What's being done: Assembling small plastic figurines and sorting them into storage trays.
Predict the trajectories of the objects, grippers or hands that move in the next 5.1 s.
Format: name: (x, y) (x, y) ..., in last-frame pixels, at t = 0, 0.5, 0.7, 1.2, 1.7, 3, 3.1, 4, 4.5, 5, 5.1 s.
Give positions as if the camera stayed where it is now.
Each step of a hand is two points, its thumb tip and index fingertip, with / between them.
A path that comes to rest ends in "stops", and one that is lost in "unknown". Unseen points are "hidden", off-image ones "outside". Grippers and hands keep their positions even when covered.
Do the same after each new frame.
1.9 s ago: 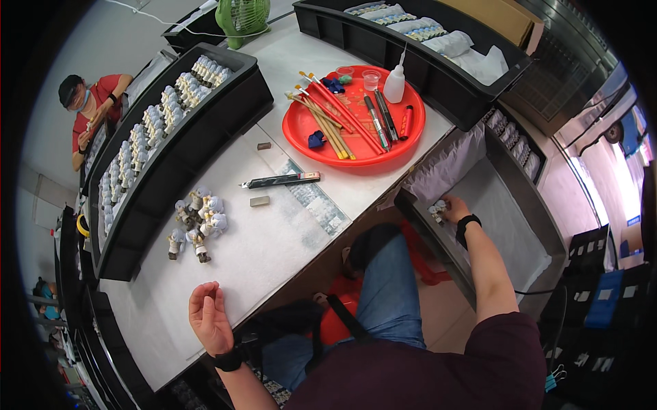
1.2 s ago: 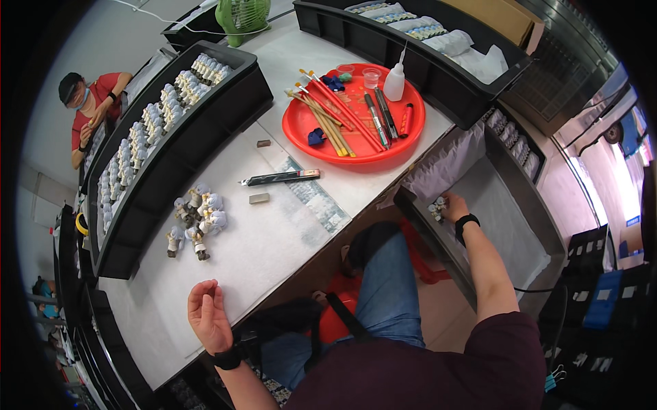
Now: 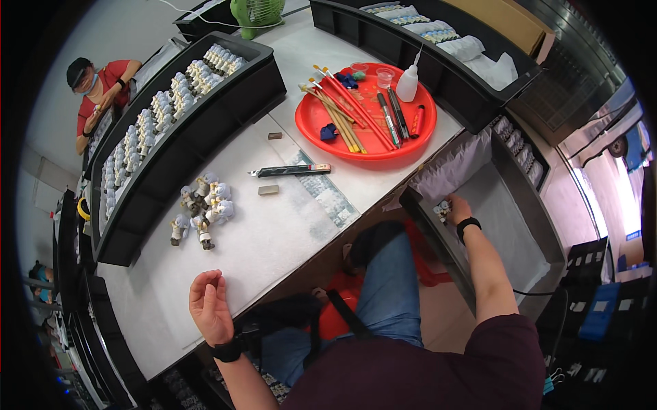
small blue-haired figurine: (179, 229) (179, 229) (179, 229) (179, 229) (179, 229) (186, 218) (187, 215) (224, 267) (227, 266) (226, 272) (226, 272)
right hand: (448, 213)/(446, 200) (455, 213)/(455, 201) (447, 209)/(447, 197) (446, 213)/(447, 200) (442, 217)/(444, 203) (455, 177)/(455, 163) (434, 182)/(432, 166) (239, 277)/(230, 264) (238, 271)/(231, 263) (242, 284)/(235, 268) (243, 286)/(236, 269)

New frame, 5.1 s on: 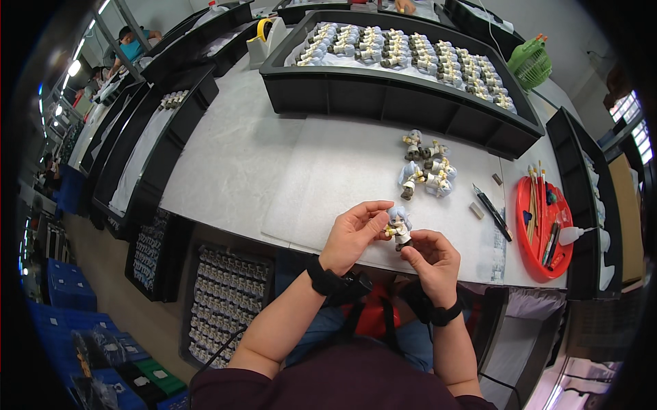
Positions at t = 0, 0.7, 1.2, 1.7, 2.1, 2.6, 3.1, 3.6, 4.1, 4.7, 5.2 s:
small blue-haired figurine: (399, 227) (404, 228) (402, 230) (397, 228) (385, 237) (530, 316) (499, 321) stops
small blue-haired figurine: (410, 179) (410, 179) (410, 179) (410, 179) (410, 179) (410, 179) (410, 179) (410, 179) (410, 179) (408, 176) (367, 217)
left hand: (385, 217)/(393, 205) (390, 228)/(395, 205) (389, 229)/(392, 204) (383, 230)/(388, 204) (370, 235)/(380, 215) (361, 221)/(369, 205) (358, 218)/(365, 202) (374, 227)/(379, 212) (379, 228)/(385, 214) (415, 187)/(415, 163) (374, 227)/(380, 198)
right hand: (406, 251)/(411, 234) (406, 253)/(426, 227) (403, 256)/(423, 226) (415, 242)/(421, 223) (400, 257)/(407, 231) (525, 319)/(531, 316) (500, 325)/(503, 322) (501, 329)/(506, 325) (505, 325)/(509, 322) (514, 329)/(518, 320) (503, 330)/(508, 324)

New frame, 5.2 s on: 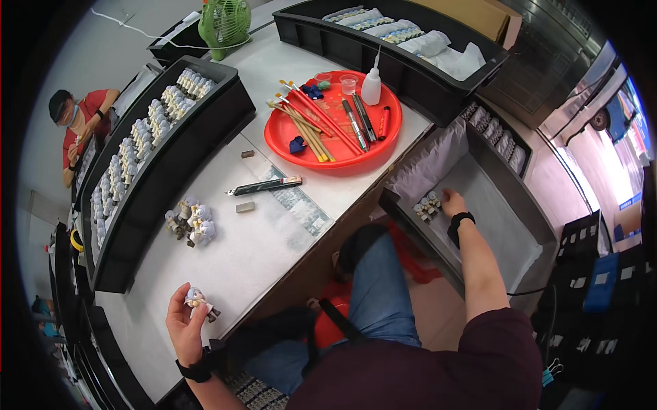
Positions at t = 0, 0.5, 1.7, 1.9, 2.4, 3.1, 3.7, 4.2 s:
small blue-haired figurine: (200, 303) (199, 305) (223, 286) stops
left hand: (205, 307)/(191, 286) (194, 307)/(185, 291) (209, 300)/(202, 279) (207, 299)/(203, 279) (204, 299)/(203, 280) (202, 301)/(200, 284) (209, 301)/(201, 282) (208, 299)/(205, 281)
right hand: (444, 201)/(442, 192) (436, 194)/(434, 178) (227, 285)/(220, 278) (227, 286)/(221, 277) (229, 300)/(219, 278) (229, 302)/(220, 279) (233, 310)/(217, 276) (231, 310)/(217, 276)

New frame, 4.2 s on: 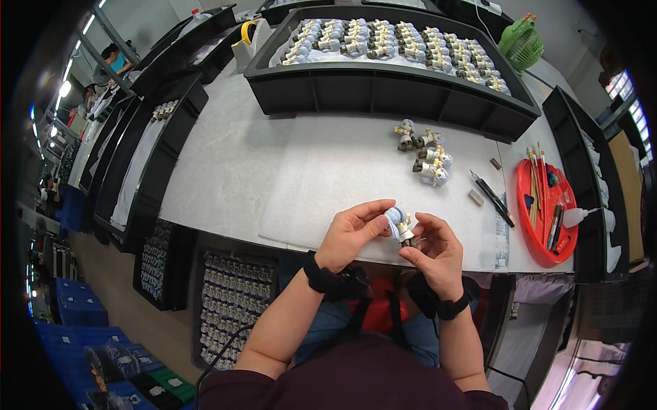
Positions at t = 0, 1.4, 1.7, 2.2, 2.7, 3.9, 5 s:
small blue-haired figurine: (400, 225) (447, 253) (547, 297) (514, 310) (514, 310) hidden hidden
small blue-haired figurine: (406, 133) (406, 133) (406, 133) (406, 133) (406, 133) (407, 134) (396, 219)
left hand: (386, 221)/(394, 204) (366, 230)/(371, 204) (363, 222)/(367, 200) (355, 216)/(359, 195) (359, 215)/(365, 195) (406, 135)/(408, 126) (382, 212)/(391, 197)
right hand: (401, 252)/(417, 216) (455, 270)/(462, 244) (541, 305)/(547, 296) (514, 313)/(518, 311) (516, 315)/(519, 310) (529, 299)/(534, 289) (404, 240)/(406, 223)

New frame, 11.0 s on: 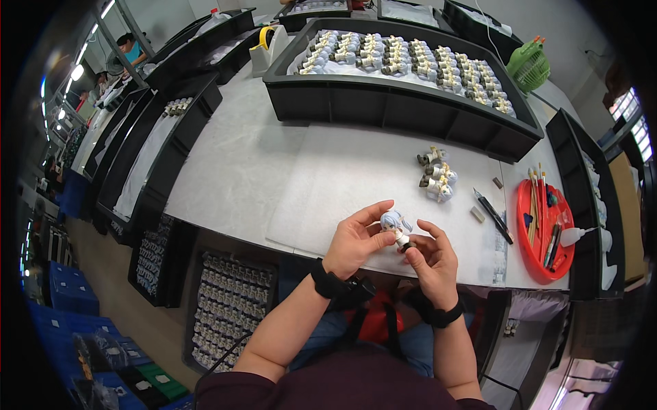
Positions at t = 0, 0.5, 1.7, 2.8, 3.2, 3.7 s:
small blue-haired figurine: (396, 229) (400, 228) (402, 230) (543, 320) (513, 328) (513, 324)
left hand: (394, 237)/(394, 206) (393, 234)/(398, 207) (393, 235)/(398, 209) (359, 223)/(365, 201) (352, 217)/(357, 196) (357, 220)/(361, 200)
right hand: (407, 251)/(419, 224) (402, 256)/(422, 223) (405, 254)/(417, 230) (534, 325)/(544, 322) (511, 335)/(517, 330) (512, 330)/(516, 324)

